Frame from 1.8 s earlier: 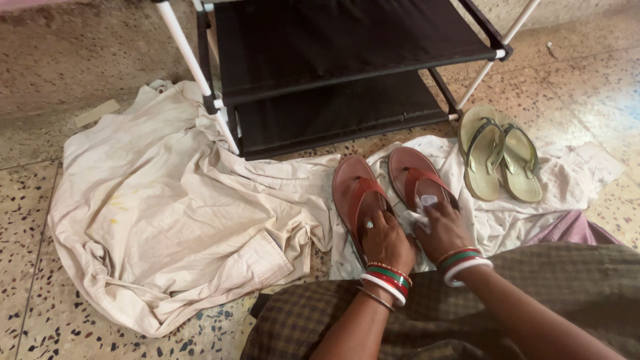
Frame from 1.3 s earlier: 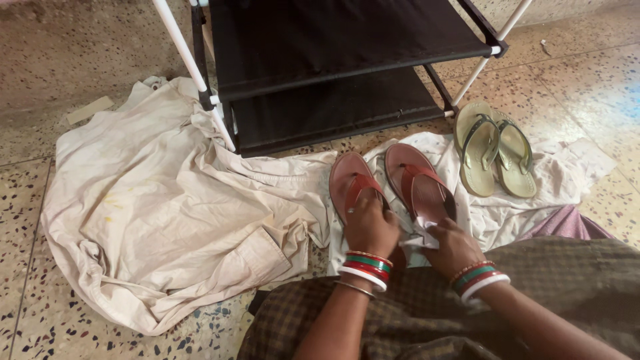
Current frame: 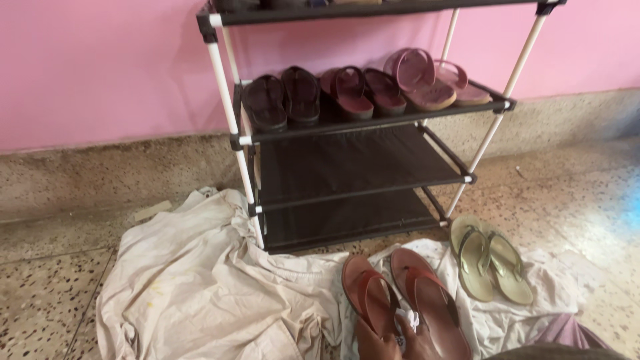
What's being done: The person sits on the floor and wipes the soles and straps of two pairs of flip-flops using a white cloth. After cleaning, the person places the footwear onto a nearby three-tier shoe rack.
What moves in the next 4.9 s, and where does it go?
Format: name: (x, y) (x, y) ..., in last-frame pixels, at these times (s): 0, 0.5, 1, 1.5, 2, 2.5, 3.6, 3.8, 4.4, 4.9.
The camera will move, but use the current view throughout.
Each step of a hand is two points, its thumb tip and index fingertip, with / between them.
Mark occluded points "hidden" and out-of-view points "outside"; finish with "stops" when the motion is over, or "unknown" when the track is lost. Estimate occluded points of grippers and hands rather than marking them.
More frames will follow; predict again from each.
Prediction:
reddish-brown flip-flop: (372, 302) (379, 225) (397, 144) (430, 6) outside outside (454, 75) (426, 135) (370, 210) (343, 205)
small white cloth: (407, 322) (415, 275) (430, 235) (461, 153) (560, 61) (482, 71) (481, 171) (458, 206) (402, 263) (369, 239)
left hand: (391, 324)/(360, 313) (388, 289)/(362, 251) (388, 239)/(358, 187) (412, 153)/(375, 75) (502, 78)/outside (443, 81)/(413, 9) (436, 186)/(424, 120) (420, 224)/(401, 169) (372, 278)/(349, 241) (348, 253)/(335, 225)
right hand: (394, 335)/(397, 307) (397, 293)/(414, 249) (395, 266)/(440, 191) (423, 184)/(482, 87) (487, 106)/outside (441, 111)/outside (452, 196)/(491, 127) (440, 241)/(465, 173) (392, 293)/(402, 233) (360, 275)/(366, 220)

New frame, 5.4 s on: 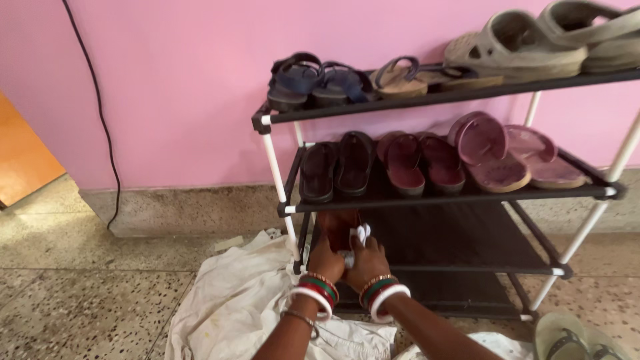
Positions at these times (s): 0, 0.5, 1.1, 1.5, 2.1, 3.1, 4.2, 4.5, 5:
reddish-brown flip-flop: (338, 228) (339, 222) (338, 224) (338, 222) (336, 219) (339, 208) (340, 206) (338, 213) (339, 219)
small white cloth: (357, 241) (356, 227) (352, 232) (351, 232) (350, 232) (350, 224) (350, 223) (350, 228) (349, 230)
left hand: (337, 252)/(333, 231) (340, 242)/(328, 225) (342, 247)/(324, 228) (339, 248)/(325, 231) (342, 244)/(328, 230) (347, 238)/(332, 222) (344, 239)/(338, 226) (345, 243)/(339, 225) (346, 248)/(339, 232)
right hand: (335, 272)/(354, 236) (341, 248)/(350, 227) (341, 256)/(346, 227) (342, 255)/(346, 230) (343, 254)/(343, 225) (348, 247)/(344, 222) (351, 246)/(344, 222) (348, 251)/(343, 227) (347, 253)/(343, 229)

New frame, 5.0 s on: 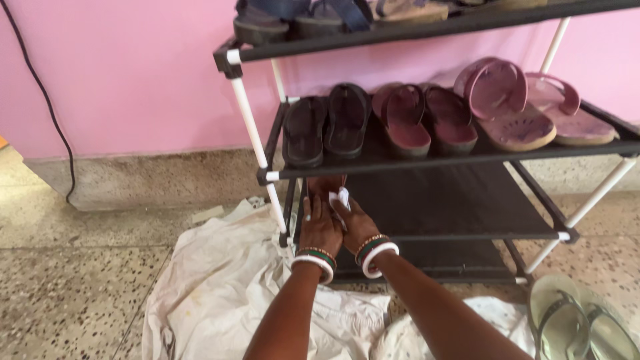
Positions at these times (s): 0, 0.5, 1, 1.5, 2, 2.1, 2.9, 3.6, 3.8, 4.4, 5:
reddish-brown flip-flop: (326, 187) (324, 184) (325, 188) (324, 194) (339, 221) stops
small white cloth: (339, 200) (338, 202) (339, 205) (339, 210) (338, 208) (339, 202) (346, 198) (344, 173) (342, 171) (357, 150) (386, 136)
left hand: (337, 219)/(328, 202) (336, 218)/(326, 200) (334, 218)/(321, 204) (333, 226)/(320, 212) (329, 235)/(311, 208) (329, 235)/(315, 201) (340, 227)/(331, 185) (333, 199)/(309, 141) (330, 198)/(309, 142) (344, 185)/(331, 133) (373, 182)/(363, 116)
right hand: (337, 224)/(333, 199) (338, 226)/(332, 200) (340, 230)/(331, 202) (341, 234)/(331, 206) (341, 242)/(335, 207) (338, 230)/(335, 204) (346, 233)/(341, 194) (345, 212)/(345, 147) (341, 212)/(340, 146) (348, 197)/(352, 126) (375, 202)/(384, 119)

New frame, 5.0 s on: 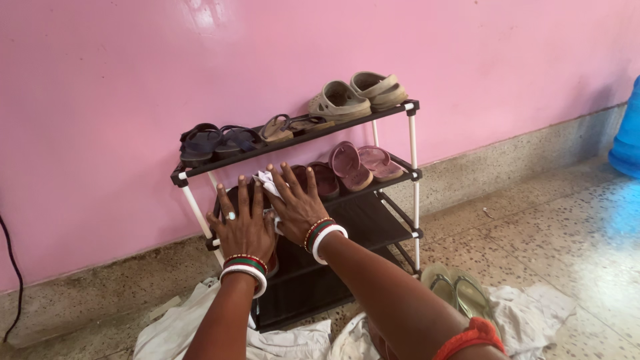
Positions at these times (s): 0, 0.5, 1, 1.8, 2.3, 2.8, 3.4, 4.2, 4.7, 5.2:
reddish-brown flip-flop: hidden outside outside outside outside outside outside (389, 306) (373, 329) (375, 331)
small white cloth: (268, 188) (275, 185) (286, 189) (342, 239) (384, 283) (406, 309) (408, 310) (392, 318) (382, 325) (378, 344)
left hand: (270, 212)/(256, 182) (280, 214)/(264, 182) (291, 221)/(273, 187) (345, 267)/(329, 234) (385, 313)/(371, 278) (409, 339)/(394, 302) (407, 337)/(397, 304) (393, 342)/(376, 325) outside/(362, 345) outside/(360, 347)
right hand: (273, 222)/(265, 181) (279, 223)/(273, 182) (290, 228)/(283, 188) (344, 275)/(339, 233) (387, 319)/(380, 278) (408, 344)/(401, 305) (409, 340)/(403, 305) (407, 359)/(389, 317) (399, 332)/(381, 316) outside/(369, 354)

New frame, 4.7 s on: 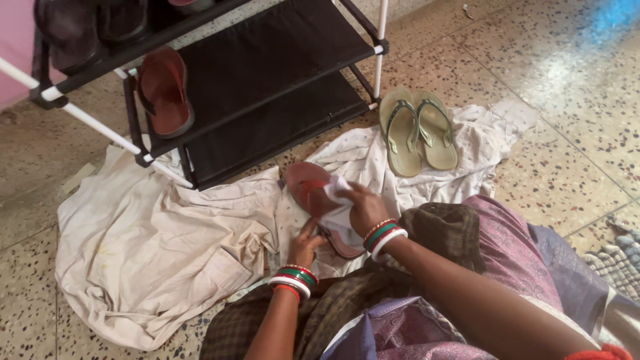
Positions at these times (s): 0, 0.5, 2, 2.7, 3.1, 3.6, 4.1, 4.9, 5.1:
reddish-brown flip-flop: (324, 208) (325, 210) (332, 220) (327, 216) (328, 227) (328, 234) (326, 230) stops
small white cloth: (338, 200) (334, 222) (345, 258) (308, 187) (338, 222) (311, 186) (311, 184) (305, 207) (307, 223)
left hand: (322, 240)/(319, 218) (329, 249)/(316, 222) (345, 256)/(324, 231) (337, 250)/(321, 226) (333, 255)/(316, 238) (362, 283)/(343, 250) (366, 295)/(344, 254) (361, 292)/(343, 254) (357, 280)/(345, 252)
right hand: (357, 205)/(337, 191) (336, 253)/(323, 230) (350, 268)/(350, 258) (315, 206)/(312, 190) (351, 239)/(351, 221) (312, 197)/(307, 183) (320, 198)/(310, 183) (322, 221)/(305, 201) (324, 243)/(311, 212)

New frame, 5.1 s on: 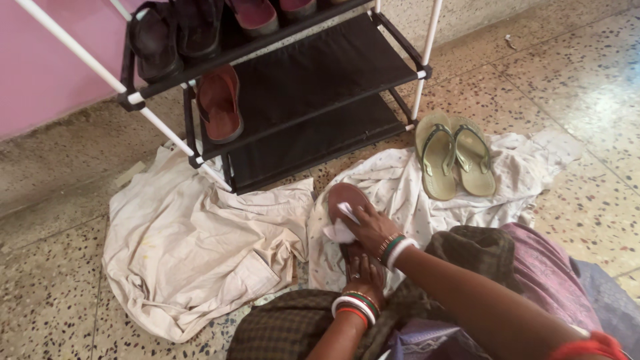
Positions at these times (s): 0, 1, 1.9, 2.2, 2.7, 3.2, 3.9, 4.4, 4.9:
reddish-brown flip-flop: (357, 232) (364, 241) (339, 221) (319, 192) (296, 156) (287, 128) (269, 106) (268, 97) (264, 99)
small white cloth: (342, 224) (435, 239) (435, 239) (435, 239) hidden hidden hidden hidden hidden
left hand: (383, 287)/(373, 259) (366, 280)/(357, 252) (360, 249)/(321, 228) (340, 226)/(300, 201) (319, 207)/(275, 173) (312, 193)/(264, 153) (299, 168)/(238, 135) (295, 167)/(239, 127) (286, 147)/(238, 120)
right hand: (354, 246)/(343, 215) (381, 257)/(377, 231) (355, 242)/(359, 209) (339, 214)/(337, 183) (326, 193)/(317, 145) (323, 174)/(312, 119) (308, 155)/(297, 103) (306, 148)/(299, 95) (295, 140)/(289, 91)

